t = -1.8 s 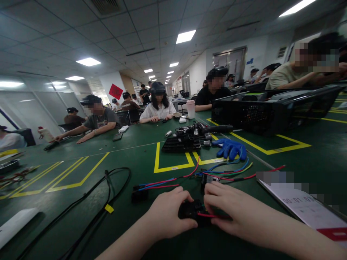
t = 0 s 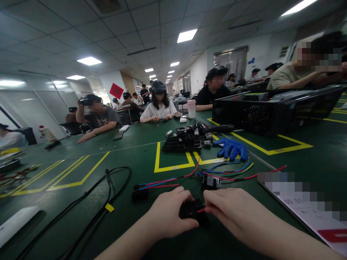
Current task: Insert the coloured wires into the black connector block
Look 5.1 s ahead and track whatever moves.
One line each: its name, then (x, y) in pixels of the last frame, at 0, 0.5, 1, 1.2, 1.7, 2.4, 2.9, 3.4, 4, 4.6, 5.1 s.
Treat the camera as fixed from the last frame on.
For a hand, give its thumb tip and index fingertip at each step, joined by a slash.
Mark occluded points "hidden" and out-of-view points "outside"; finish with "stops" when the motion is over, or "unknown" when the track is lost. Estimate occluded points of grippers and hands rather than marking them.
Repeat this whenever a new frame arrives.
black connector block: (192, 211) (192, 210) (192, 210) (187, 209) (186, 208) (188, 208) (192, 210) (193, 211) (188, 204) stops
red wire: (202, 211) (200, 210) (201, 211) (240, 199) (244, 210) (242, 197) (221, 170) (216, 169) (227, 177) stops
yellow wire: (215, 210) (215, 210) (215, 210) (215, 210) (215, 210) (215, 210) (215, 210) (215, 210) (215, 210) (206, 203) (201, 202)
left hand: (198, 228)/(193, 206) (197, 227)/(193, 207) (198, 228)/(193, 207) (197, 225)/(193, 208) (196, 224)/(192, 206) (196, 224)/(192, 205) (194, 227)/(192, 206) (194, 224)/(192, 206) (190, 215)/(190, 199) (193, 215)/(188, 200) (193, 218)/(186, 201)
right hand: (210, 206)/(210, 213) (210, 205)/(208, 212) (208, 211)/(204, 213) (203, 217)/(195, 216) (199, 213)/(194, 216) (201, 204)/(197, 212) (218, 175)/(201, 170) (217, 170)/(207, 165) (208, 201)/(205, 200) (212, 203)/(214, 207) (210, 200)/(210, 206)

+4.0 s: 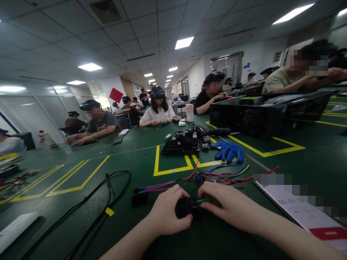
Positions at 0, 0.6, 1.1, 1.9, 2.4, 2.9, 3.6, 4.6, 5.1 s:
yellow wire: (202, 204) (205, 206) (200, 205) (201, 207) (201, 206) (200, 205) (200, 206) (246, 210) (249, 215)
right hand: (206, 203)/(203, 203) (211, 206)/(213, 210) (208, 203)/(208, 209) (211, 204)/(210, 210) (210, 203)/(210, 209) (211, 202)/(210, 208) (209, 203)/(209, 209) (203, 211)/(202, 216) (204, 210)/(201, 215)

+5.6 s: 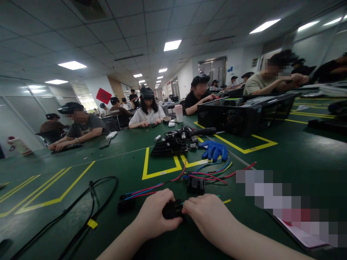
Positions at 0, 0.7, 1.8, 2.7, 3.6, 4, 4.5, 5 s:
yellow wire: (227, 201) (227, 203) (225, 201) (234, 209) (190, 206) stops
left hand: (177, 219)/(173, 208) (179, 221)/(174, 208) (182, 223)/(174, 207) (184, 223)/(174, 206) stops
right hand: (189, 210)/(188, 215) (193, 210)/(188, 215) (192, 208)/(188, 215) (194, 207)/(191, 214) (200, 203)/(197, 210) stops

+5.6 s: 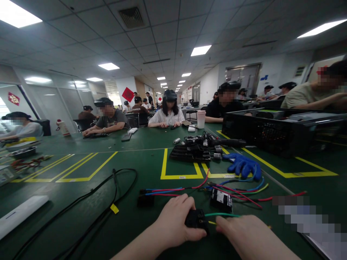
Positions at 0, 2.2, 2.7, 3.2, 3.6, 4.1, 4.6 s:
yellow wire: (213, 223) hidden hidden (264, 228) (265, 233) (267, 234) (269, 240)

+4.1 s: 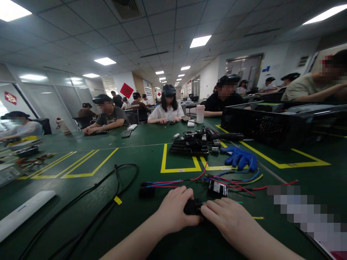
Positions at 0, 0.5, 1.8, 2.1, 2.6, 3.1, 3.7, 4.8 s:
yellow wire: (258, 218) (260, 223) (258, 224) (260, 227) hidden hidden hidden hidden

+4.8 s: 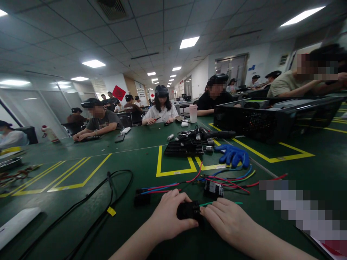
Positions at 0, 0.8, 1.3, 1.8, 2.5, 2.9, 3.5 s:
black connector block: (189, 211) (189, 211) (189, 211) (188, 211) (188, 212) (197, 225) (194, 218)
yellow wire: hidden hidden hidden (204, 205) (206, 184) (208, 178) (222, 182)
left hand: (197, 228)/(191, 207) (197, 228)/(191, 208) (198, 228)/(191, 207) (196, 226)/(190, 208) (195, 225)/(191, 206) (205, 244)/(198, 217) (198, 231)/(196, 211)
right hand: (207, 212)/(204, 218) (207, 214)/(204, 219) (209, 213)/(201, 213) (207, 209)/(203, 215) (213, 191)/(205, 189) (220, 181)/(204, 174) (210, 213)/(210, 219)

